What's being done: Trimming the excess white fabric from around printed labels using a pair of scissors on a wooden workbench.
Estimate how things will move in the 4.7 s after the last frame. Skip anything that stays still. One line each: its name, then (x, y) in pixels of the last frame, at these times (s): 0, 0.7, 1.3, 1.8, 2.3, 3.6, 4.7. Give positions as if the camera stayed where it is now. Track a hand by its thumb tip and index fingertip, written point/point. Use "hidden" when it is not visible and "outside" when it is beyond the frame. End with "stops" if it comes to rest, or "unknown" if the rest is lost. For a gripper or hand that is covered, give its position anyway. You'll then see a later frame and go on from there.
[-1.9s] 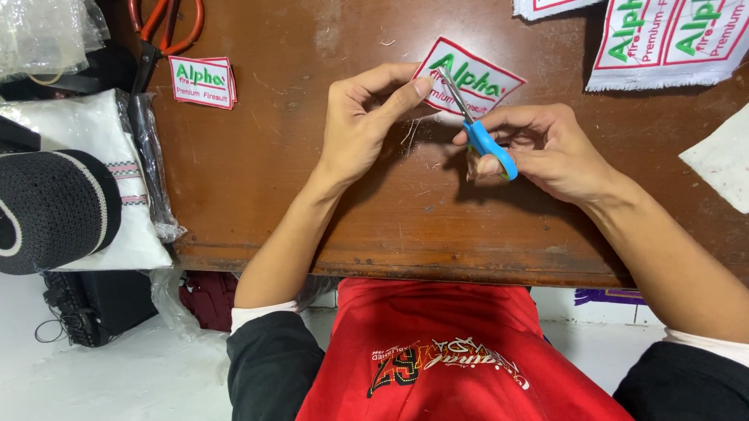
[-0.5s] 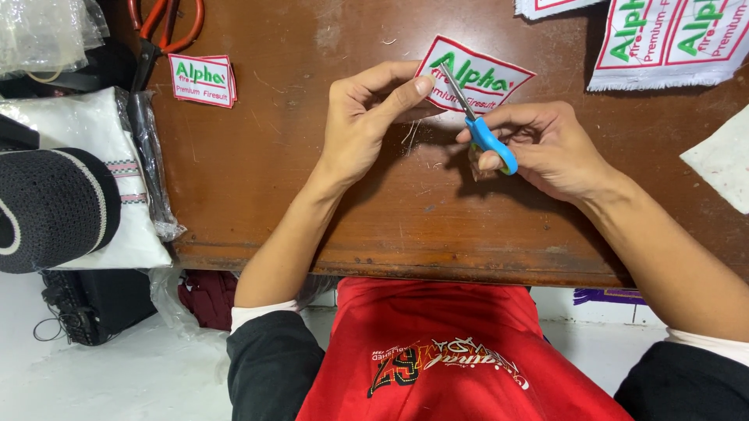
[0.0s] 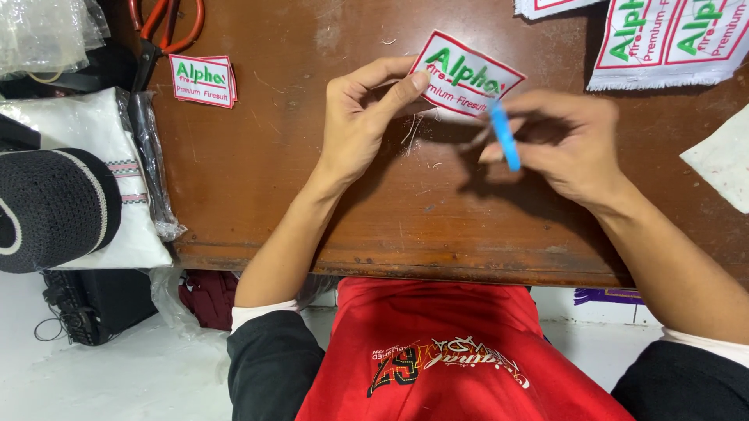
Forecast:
Alpha fabric label with red border: (465, 76) (494, 128) (491, 132) (490, 131) (492, 131) (495, 136) (475, 107)
blue-handled scissors: (499, 117) (524, 77) (513, 90) (509, 93) (518, 86) (514, 88) (571, 63)
left hand: (424, 82)/(430, 65) (472, 111)/(472, 95) (471, 117)/(465, 110) (475, 122)/(473, 111) (469, 112)/(463, 106) (468, 113)/(463, 112) (441, 94)/(438, 87)
right hand: (484, 159)/(488, 115) (493, 116)/(516, 83) (485, 123)/(510, 86) (482, 124)/(509, 85) (487, 119)/(515, 82) (485, 121)/(512, 86) (526, 99)/(577, 50)

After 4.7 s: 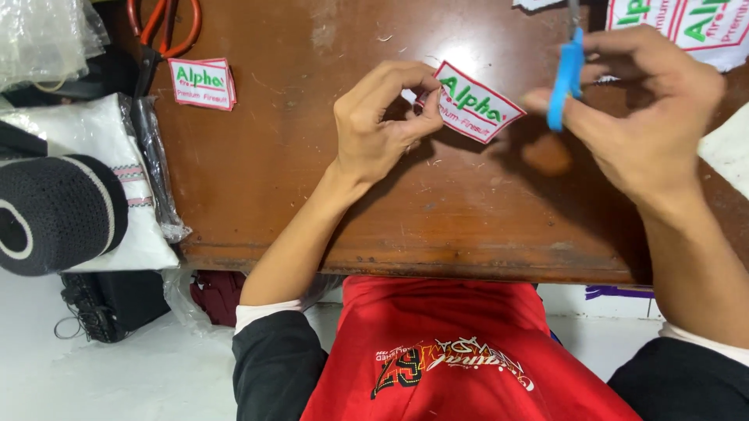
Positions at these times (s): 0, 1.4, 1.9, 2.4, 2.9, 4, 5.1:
Alpha fabric label with red border: (472, 104) (448, 97) (452, 91) (463, 88) (464, 87) (452, 84) (487, 100)
blue-handled scissors: (571, 56) (477, 134) (472, 140) (471, 135) (472, 134) (470, 131) (543, 59)
left hand: (437, 92)/(433, 85) (419, 84)/(413, 84) (416, 81)/(410, 77) (421, 80)/(417, 73) (420, 83)/(418, 74) (418, 82)/(412, 76) (422, 83)/(423, 99)
right hand: (525, 94)/(577, 42) (485, 173)/(474, 155) (478, 182)/(468, 162) (479, 167)/(464, 161) (479, 168)/(467, 157) (467, 171)/(468, 148) (505, 97)/(542, 59)

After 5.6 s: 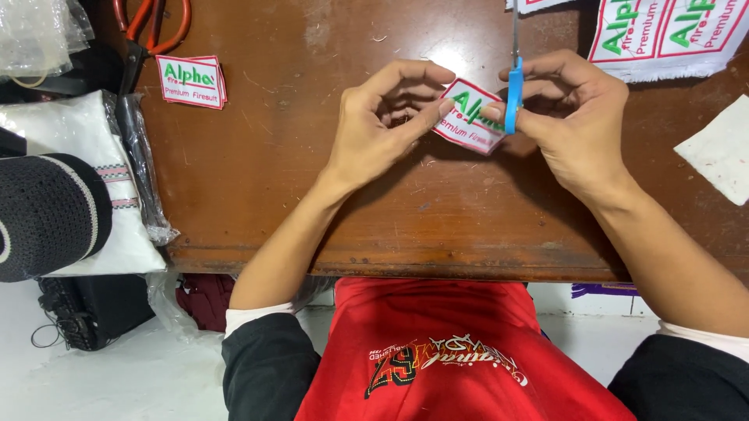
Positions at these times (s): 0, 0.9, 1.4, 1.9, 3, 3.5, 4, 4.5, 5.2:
Alpha fabric label with red border: (473, 117) (489, 127) (488, 127) (478, 127) (480, 127) (484, 137) (478, 130) (477, 134) (475, 136)
blue-handled scissors: (516, 75) (503, 93) (507, 86) (508, 84) (514, 81) (520, 78) (513, 87) (509, 89) (504, 92)
left hand: (449, 108)/(448, 80) (469, 119)/(468, 105) (469, 116)/(460, 107) (454, 116)/(464, 100) outside/(437, 418) (470, 141)/(444, 128) (463, 126)/(458, 121) (464, 132)/(459, 127) (468, 127)/(462, 121)
right hand: (484, 109)/(513, 74) (480, 118)/(507, 84) (483, 111)/(512, 77) (483, 111)/(511, 81) (485, 112)/(515, 79) (489, 123)/(510, 87) (479, 124)/(512, 85) (475, 125)/(507, 88) (476, 124)/(505, 89)

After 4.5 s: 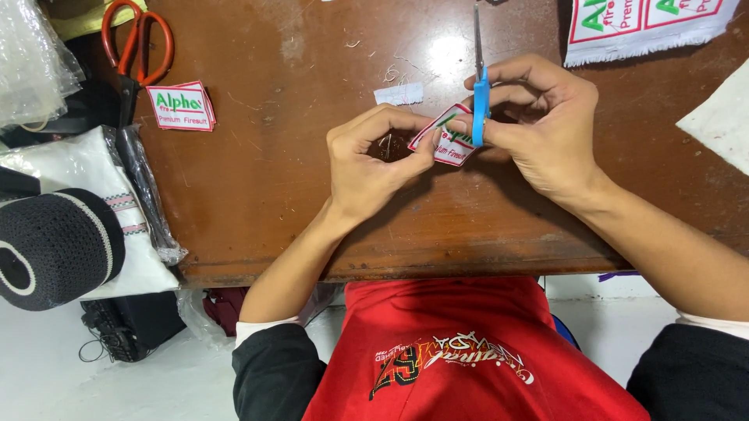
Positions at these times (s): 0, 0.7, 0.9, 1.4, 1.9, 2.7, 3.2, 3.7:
Alpha fabric label with red border: (452, 134) (451, 136) (452, 136) (451, 136) (450, 128) (447, 83) (440, 95) (389, 79)
blue-handled scissors: (481, 85) (477, 88) (479, 87) (479, 86) (484, 78) (524, 40) (511, 55) (519, 47)
left hand: (437, 134)/(431, 130) (441, 128)/(436, 123) (436, 126)/(433, 121) (435, 127)/(433, 120) (428, 119)/(429, 110) (416, 114)/(419, 93) (405, 113)/(420, 92) (386, 95)/(388, 81)
right hand: (451, 126)/(479, 84) (452, 124)/(479, 85) (454, 122)/(480, 83) (452, 122)/(480, 82) (457, 116)/(483, 79) (483, 85)/(518, 46) (471, 99)/(509, 54) (481, 87)/(516, 54)

